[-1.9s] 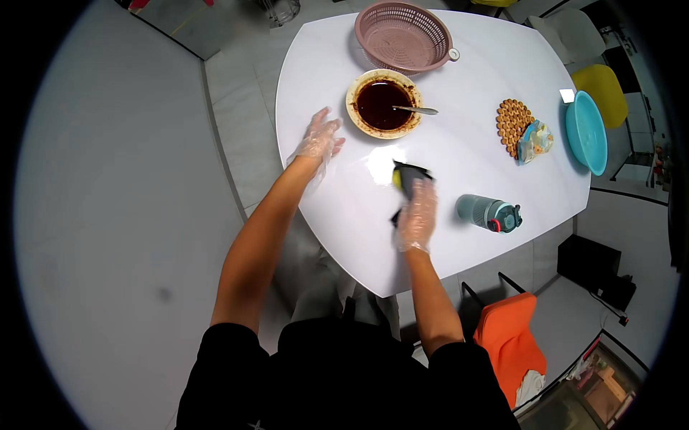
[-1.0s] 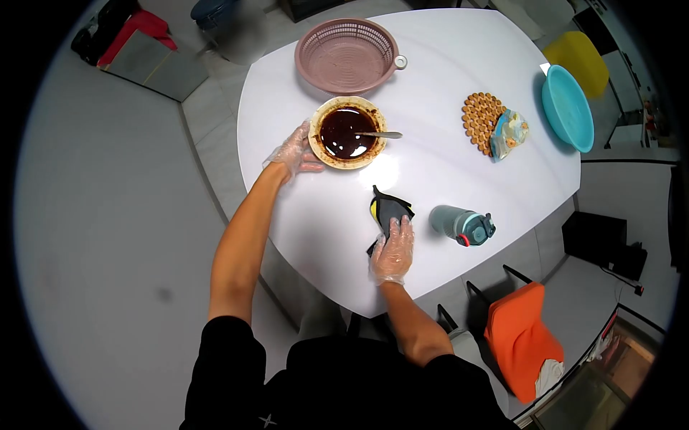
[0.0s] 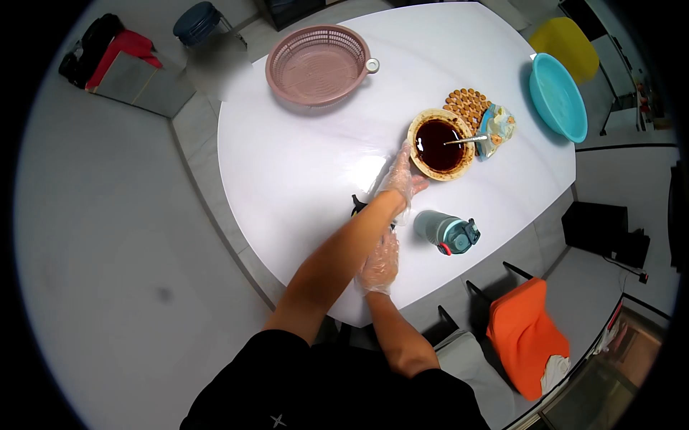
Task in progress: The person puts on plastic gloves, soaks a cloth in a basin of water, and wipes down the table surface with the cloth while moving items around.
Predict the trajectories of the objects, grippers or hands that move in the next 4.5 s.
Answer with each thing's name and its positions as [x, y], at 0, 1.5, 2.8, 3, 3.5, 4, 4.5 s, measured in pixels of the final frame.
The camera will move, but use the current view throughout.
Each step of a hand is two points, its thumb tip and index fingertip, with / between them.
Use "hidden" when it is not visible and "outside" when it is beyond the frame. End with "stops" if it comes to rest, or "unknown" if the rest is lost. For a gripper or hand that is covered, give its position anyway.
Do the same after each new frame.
gray and yellow cloth: [367, 215] [294, 176] [320, 234] [287, 195] [249, 62] [253, 65] [249, 121]
pink plastic colander: [319, 67] [319, 67] [314, 61] [293, 26] [298, 103] [290, 174] [290, 177]
left hand: [404, 140]/[404, 152] [198, 280]/[205, 271] [275, 62]/[280, 64] [253, 27]/[262, 31] [264, 77]/[277, 78] [267, 141]/[276, 141] [293, 15]/[298, 22]
right hand: [364, 251]/[376, 230] [288, 193]/[298, 173] [302, 239]/[323, 240] [265, 196]/[283, 200] [234, 81]/[249, 73] [237, 72]/[250, 71] [241, 108]/[242, 123]

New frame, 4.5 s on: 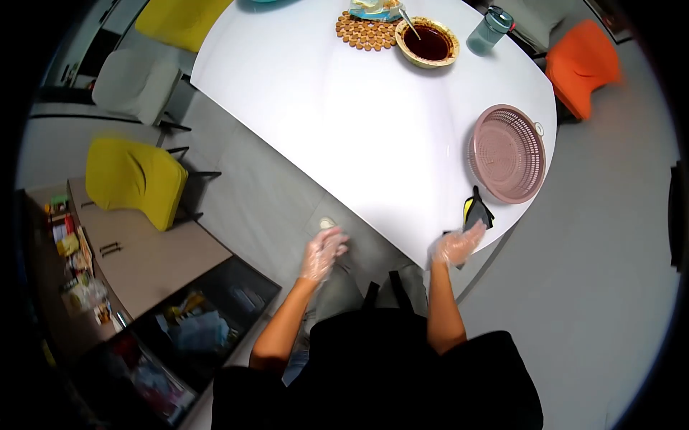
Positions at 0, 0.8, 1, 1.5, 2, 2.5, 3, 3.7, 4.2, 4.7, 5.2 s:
gray and yellow cloth: [476, 215] [403, 231] [453, 221] [260, 99] [418, 99] [346, 110] [398, 136] [254, 70] [198, 58] [249, 107] [217, 110]
left hand: [340, 236]/[341, 228] [256, 170]/[260, 164] [248, 145]/[252, 137] [250, 87]/[251, 69] [240, 103]/[237, 73] [222, 81]/[224, 61] [201, 73]/[200, 76] [181, 90]/[186, 91] [182, 61]/[189, 58] outside outside/[240, 0]
right hand: [464, 232]/[481, 220] [411, 253]/[425, 231] [433, 219]/[458, 221] [255, 103]/[255, 94] [406, 96]/[428, 92] [338, 124]/[343, 113] [390, 135]/[410, 135] [247, 88]/[252, 64] [193, 70]/[195, 55] [237, 118]/[252, 105] [213, 110]/[224, 113]

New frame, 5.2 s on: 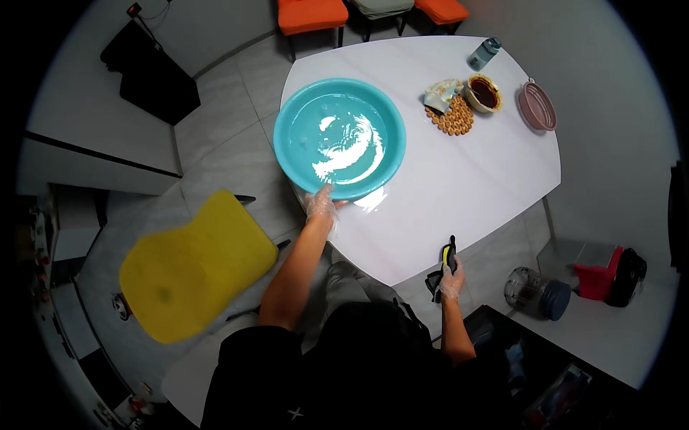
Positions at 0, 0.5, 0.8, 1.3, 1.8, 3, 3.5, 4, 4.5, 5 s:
gray and yellow cloth: [447, 262] [446, 267] [442, 279] [429, 282] [368, 223] [419, 257] [374, 108] [331, 95] [335, 216] [311, 55]
turquoise plastic basin: [339, 140] [388, 173] [422, 181] [442, 180] stops
left hand: [331, 185]/[320, 183] [369, 219]/[353, 214] [397, 221]/[386, 208] [418, 211]/[406, 204] [345, 205]/[352, 199] [279, 117]/[282, 117] [241, 85]/[242, 89] [269, 68]/[273, 71] [271, 64]/[274, 67] [267, 45]/[273, 48]
right hand: [447, 266]/[455, 257] [447, 271]/[454, 260] [443, 283]/[450, 274] [432, 293]/[438, 279] [357, 249]/[357, 227] [405, 255]/[425, 255] [354, 107]/[372, 104] [320, 109]/[329, 96] [320, 207]/[335, 216] [293, 59]/[306, 50]

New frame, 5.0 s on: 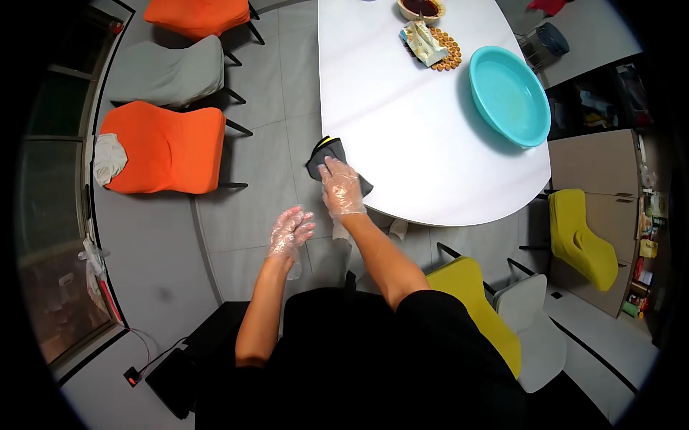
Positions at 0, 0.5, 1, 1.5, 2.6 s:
gray and yellow cloth: [332, 161] [452, 195] [389, 198] [476, 213] [479, 150]
left hand: [299, 216]/[299, 209] [305, 217]/[307, 210] [334, 236]/[330, 227] [332, 227]/[330, 220] [476, 118]/[464, 110]
right hand: [327, 185]/[323, 165] [441, 210]/[454, 199] [380, 217]/[388, 202] [464, 223]/[474, 218] [497, 148]/[489, 145]

